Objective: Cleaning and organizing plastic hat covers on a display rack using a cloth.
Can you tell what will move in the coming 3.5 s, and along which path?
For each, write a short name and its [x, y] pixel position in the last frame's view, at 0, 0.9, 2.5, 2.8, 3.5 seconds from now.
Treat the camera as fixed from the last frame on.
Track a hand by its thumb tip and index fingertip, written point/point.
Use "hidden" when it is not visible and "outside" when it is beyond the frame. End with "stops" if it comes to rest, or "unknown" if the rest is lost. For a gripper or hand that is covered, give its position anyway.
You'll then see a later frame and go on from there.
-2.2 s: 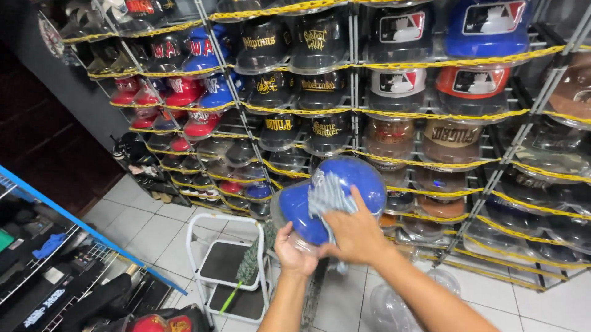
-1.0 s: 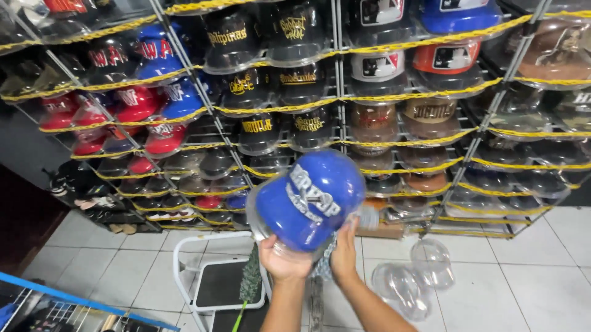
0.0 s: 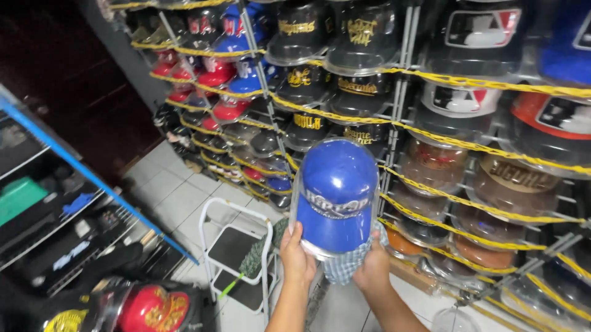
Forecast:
blue cap in clear plastic cover: [334, 198] [322, 204] [340, 227] [343, 220] [274, 209]
blue and white checkered cloth: [349, 264] [343, 265] [380, 286] [371, 290] [311, 268]
left hand: [300, 223]/[300, 214] [280, 184]/[289, 188] [284, 196]/[290, 203] [296, 225]/[306, 219] [237, 220]/[243, 212]
right hand: [374, 228]/[354, 223] [362, 229]/[354, 233] [387, 261]/[384, 251] [378, 262]/[374, 255] [312, 234]/[308, 227]

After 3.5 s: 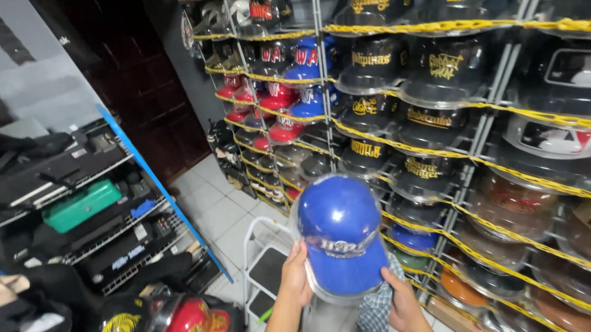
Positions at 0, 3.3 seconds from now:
blue cap in clear plastic cover: [340, 236] [313, 220]
left hand: [304, 243]/[307, 235] [290, 247]/[304, 256]
right hand: [382, 267]/[374, 259] [288, 247]/[295, 243]

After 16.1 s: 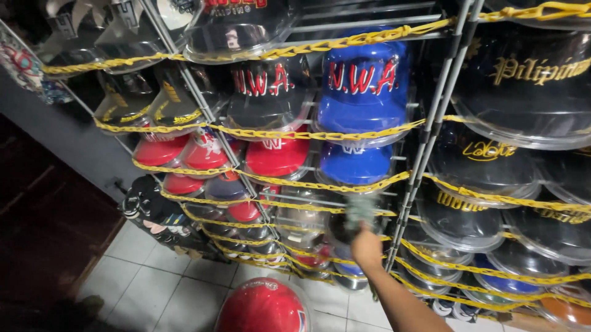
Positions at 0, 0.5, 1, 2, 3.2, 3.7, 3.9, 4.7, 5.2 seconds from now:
red cap in clear plastic cover: hidden hidden [358, 277] outside outside outside outside outside outside
duster with green handle: [360, 212] [375, 212] hidden hidden [414, 242] stops
right hand: [357, 234]/[359, 224] [342, 199]/[335, 190] outside outside outside outside outside outside outside

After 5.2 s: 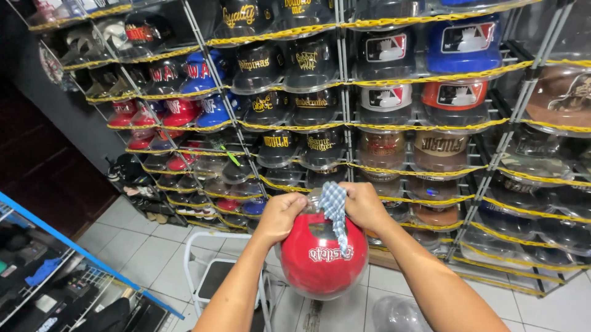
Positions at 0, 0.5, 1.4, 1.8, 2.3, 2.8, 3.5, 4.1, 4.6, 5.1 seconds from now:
red cap in clear plastic cover: [323, 247] [331, 246] [320, 238] [305, 237] [298, 256] [313, 244] [360, 243] [366, 240] [297, 224] [285, 241]
blue and white checkered cloth: [334, 208] [380, 226] [360, 195] [366, 233] [336, 226] [373, 220] [398, 229] [415, 228] [335, 212] [334, 226]
left hand: [304, 199]/[313, 202] [306, 196]/[314, 200] [285, 193]/[294, 197] [267, 197]/[276, 198] [317, 214]/[315, 216] [311, 200]/[310, 200] [342, 189]/[338, 200] [321, 187]/[324, 199] [299, 182]/[297, 188] [266, 193]/[262, 207]
right hand: [335, 195]/[330, 200] [373, 219]/[372, 222] [343, 195]/[340, 190] [362, 236]/[362, 220] [335, 215]/[341, 224] [366, 216]/[367, 217] [388, 223]/[384, 213] [396, 215]/[397, 219] [334, 198]/[333, 199] [332, 206]/[328, 198]

